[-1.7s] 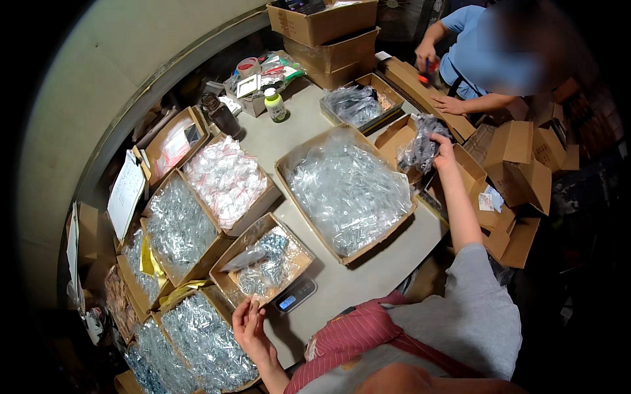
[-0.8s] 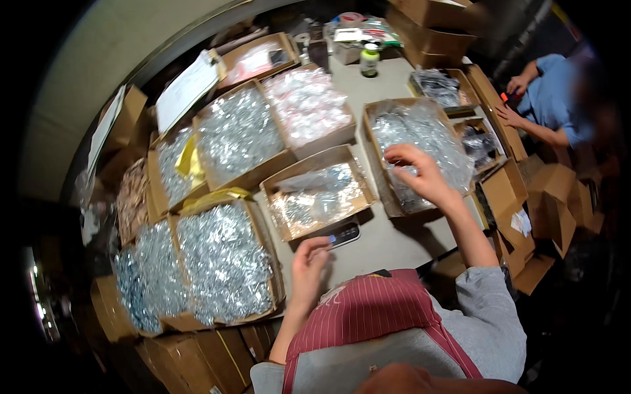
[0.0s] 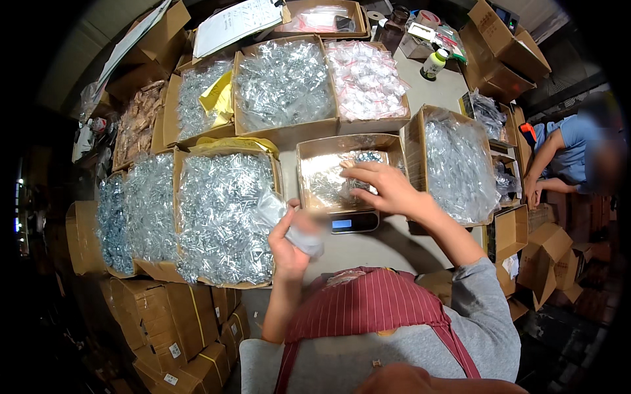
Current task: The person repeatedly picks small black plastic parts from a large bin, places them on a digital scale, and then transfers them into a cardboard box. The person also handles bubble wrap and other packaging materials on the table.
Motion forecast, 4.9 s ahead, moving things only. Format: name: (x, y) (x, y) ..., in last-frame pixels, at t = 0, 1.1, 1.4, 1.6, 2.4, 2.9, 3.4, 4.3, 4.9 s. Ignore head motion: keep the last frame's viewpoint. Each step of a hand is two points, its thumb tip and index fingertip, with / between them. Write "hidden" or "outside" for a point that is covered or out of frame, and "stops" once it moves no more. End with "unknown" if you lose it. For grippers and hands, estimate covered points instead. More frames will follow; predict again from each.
clear bag of grey metal plates: (293, 227) (311, 247) (317, 254) (311, 257) (253, 262) (254, 262) (256, 262) (256, 260) (260, 246)
small bag of bluish nuts: (368, 159) (365, 159) (326, 242) (308, 243) (262, 249) (264, 246) (264, 245) (263, 240) (269, 222)
small packet of wooden dowels: hidden (350, 161) (350, 161) (350, 161) (350, 161) (350, 166) (359, 165) (376, 163) hidden
left hand: (292, 210)/(303, 200) (308, 233)/(329, 214) (307, 244)/(324, 234) (286, 252)/(308, 244) (233, 254)/(246, 242) (233, 251)/(247, 239) (235, 249)/(249, 238) (237, 245)/(251, 234) (255, 231)/(257, 213)
right hand: (358, 199)/(346, 183) (372, 164)/(373, 155) (358, 186)/(363, 170) (365, 188)/(366, 177) (375, 194)/(373, 183) (366, 198)/(361, 184) (367, 178)/(362, 166) (348, 196)/(330, 183) (361, 190)/(351, 188)

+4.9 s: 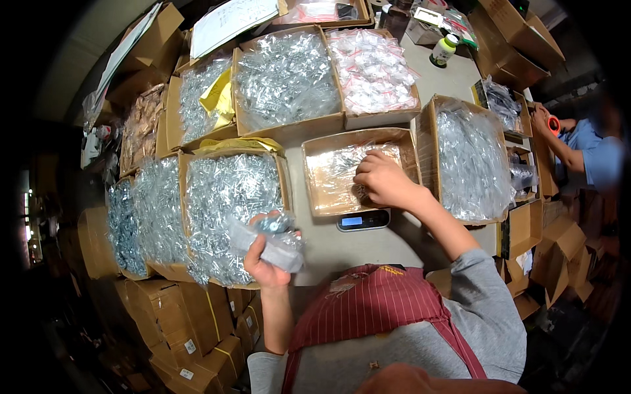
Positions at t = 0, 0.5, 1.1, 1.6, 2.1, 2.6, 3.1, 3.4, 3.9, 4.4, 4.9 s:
shallow cardboard tray: (360, 171) (360, 171) (360, 171) (360, 169) (403, 188) (554, 193) (552, 178) (558, 183) (579, 202) (362, 176) (365, 177)
clear bag of grey metal plates: (268, 248) (368, 162) (371, 153) (371, 153) (403, 178) (557, 192) (512, 161) stops
left hand: (261, 236)/(263, 216) (343, 174)/(335, 150) (257, 214)/(251, 200) (310, 199)/(286, 180) (337, 229)/(329, 188) (285, 188)/(273, 167) (242, 200)/(223, 185) (231, 216)/(216, 201) (241, 214)/(228, 198) (230, 242)/(207, 226) (130, 234)/(117, 227)
right hand: (370, 187)/(361, 185) (443, 201)/(436, 196) (441, 211)/(434, 202) (417, 190)/(414, 184) (453, 222)/(441, 194) (551, 230)/(556, 227) (535, 199)/(562, 207) (540, 208)/(569, 210) (565, 226)/(577, 237) (422, 188)/(430, 157) (430, 196)/(437, 185)

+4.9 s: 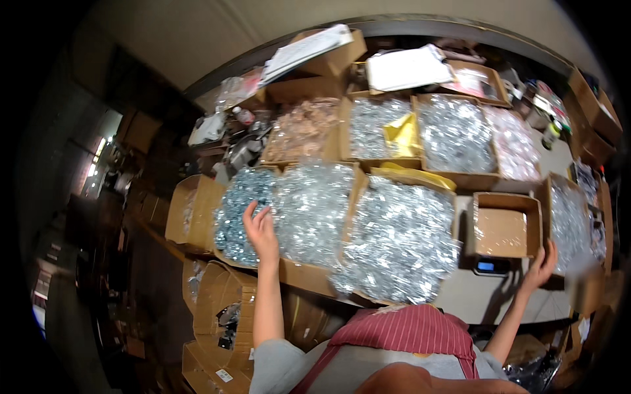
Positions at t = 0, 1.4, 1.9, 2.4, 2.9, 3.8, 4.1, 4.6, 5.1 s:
small packet of silver screws: hidden (363, 131) (413, 134) (495, 204) (511, 228) (511, 228) hidden hidden hidden
clear packet of small hardware: hidden hidden hidden hidden hidden (545, 174) (512, 216) (505, 229) (505, 229)
clear packet of silver bolts: hidden hidden hidden hidden hidden hidden hidden (369, 174) (352, 193)
left hand: (271, 215)/(257, 202) (367, 125)/(365, 123) (423, 127)/(426, 122) (500, 187)/(496, 194) (516, 165)/(519, 160) (556, 162)/(554, 168) (531, 204)/(530, 206) (387, 186)/(378, 175) (337, 181)/(342, 182)
right hand: (543, 250)/(548, 242) (473, 310)/(486, 299) (472, 306)/(484, 296) (480, 300)/(488, 290) (518, 301)/(523, 293) (517, 304)/(521, 296) (518, 304)/(521, 295) (521, 302)/(524, 293) (509, 294)/(517, 284)

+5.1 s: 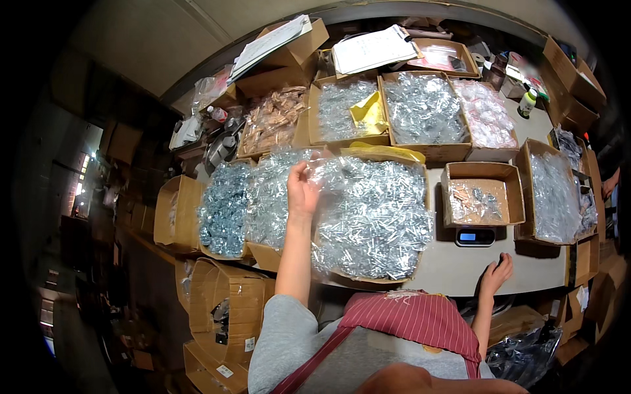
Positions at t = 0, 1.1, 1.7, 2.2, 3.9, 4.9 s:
clear packet of silver bolts: (320, 174) (281, 170) (282, 208) (274, 216) (503, 182) (463, 199)
small bag of bluish nuts: hidden hidden hidden hidden (239, 214) (419, 233)
left hand: (304, 164)/(309, 164) (298, 182)/(292, 168) (279, 185)/(285, 190) (274, 196)/(286, 198) (248, 212)/(243, 204) (229, 216)/(225, 214)
right hand: (496, 265)/(503, 254) (493, 257)/(501, 248) (329, 274)/(317, 256) (360, 214)/(363, 200) (498, 193)/(503, 181) (428, 216)/(431, 197)

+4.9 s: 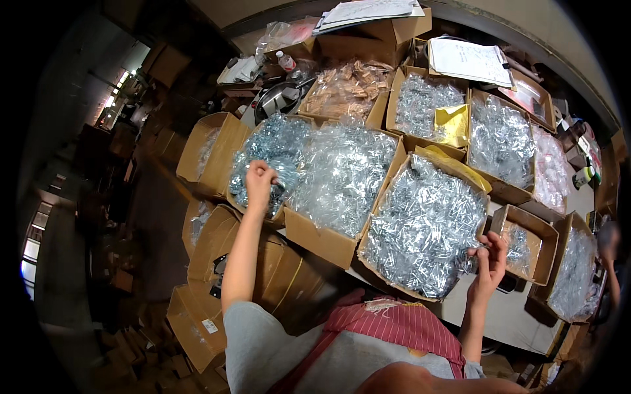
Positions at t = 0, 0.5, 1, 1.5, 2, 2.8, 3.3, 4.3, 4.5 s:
small bag of bluish nuts: (467, 261) (375, 241) (395, 248) (262, 221) (293, 217) (275, 241) (378, 305) (526, 261) hidden
red-striped zip bag of metal parts: hidden hidden (203, 167) (224, 202) (284, 191) (270, 211) (370, 267) (527, 240) hidden
clear bag of grey metal plates: hidden hidden hidden hidden (213, 226) (199, 215) (297, 240) (519, 236) hidden
left hand: (274, 173)/(270, 169) (275, 167)/(279, 160) (205, 161)/(206, 161) (216, 194)/(224, 192) (219, 223)/(218, 227) (187, 214)/(197, 203) (313, 233)/(307, 250) (384, 274)/(387, 275) (297, 255)/(301, 253)
right hand: (482, 249)/(489, 232) (392, 229)/(381, 224) (404, 228)/(398, 230) (256, 218)/(253, 197) (285, 192)/(289, 198) (267, 216)/(268, 217) (369, 276)/(357, 261) (546, 240)/(542, 236) (547, 235)/(549, 233)

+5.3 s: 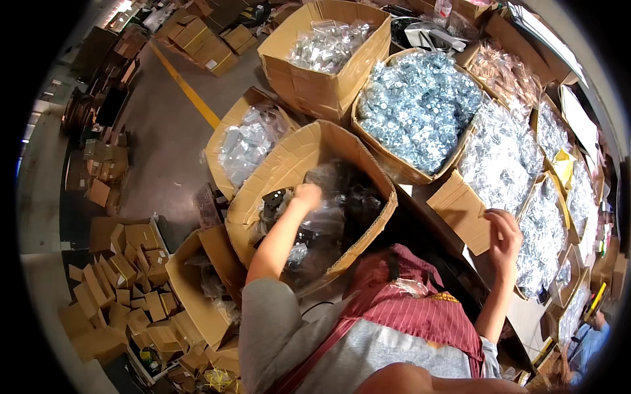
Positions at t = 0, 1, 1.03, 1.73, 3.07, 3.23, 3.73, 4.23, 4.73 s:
bunch of bagged black brackets: (315, 192) (336, 297) (333, 300) (275, 257) (276, 257) (278, 252) (273, 252) (297, 247) (349, 229)
left hand: (313, 200)/(313, 194) (343, 285)/(352, 278) (340, 287)/(349, 281) (273, 250)/(278, 233) (270, 260)/(273, 241) (277, 252)/(280, 238) (270, 252)/(273, 236) (301, 272)/(283, 240) (320, 211)/(351, 198)
right hand: (496, 223)/(490, 215) (336, 273)/(327, 269) (330, 274)/(319, 271) (331, 200)/(316, 200) (328, 195)/(330, 185) (343, 188)/(342, 183) (340, 176)/(338, 174) (339, 190)/(341, 194) (430, 247)/(419, 239)

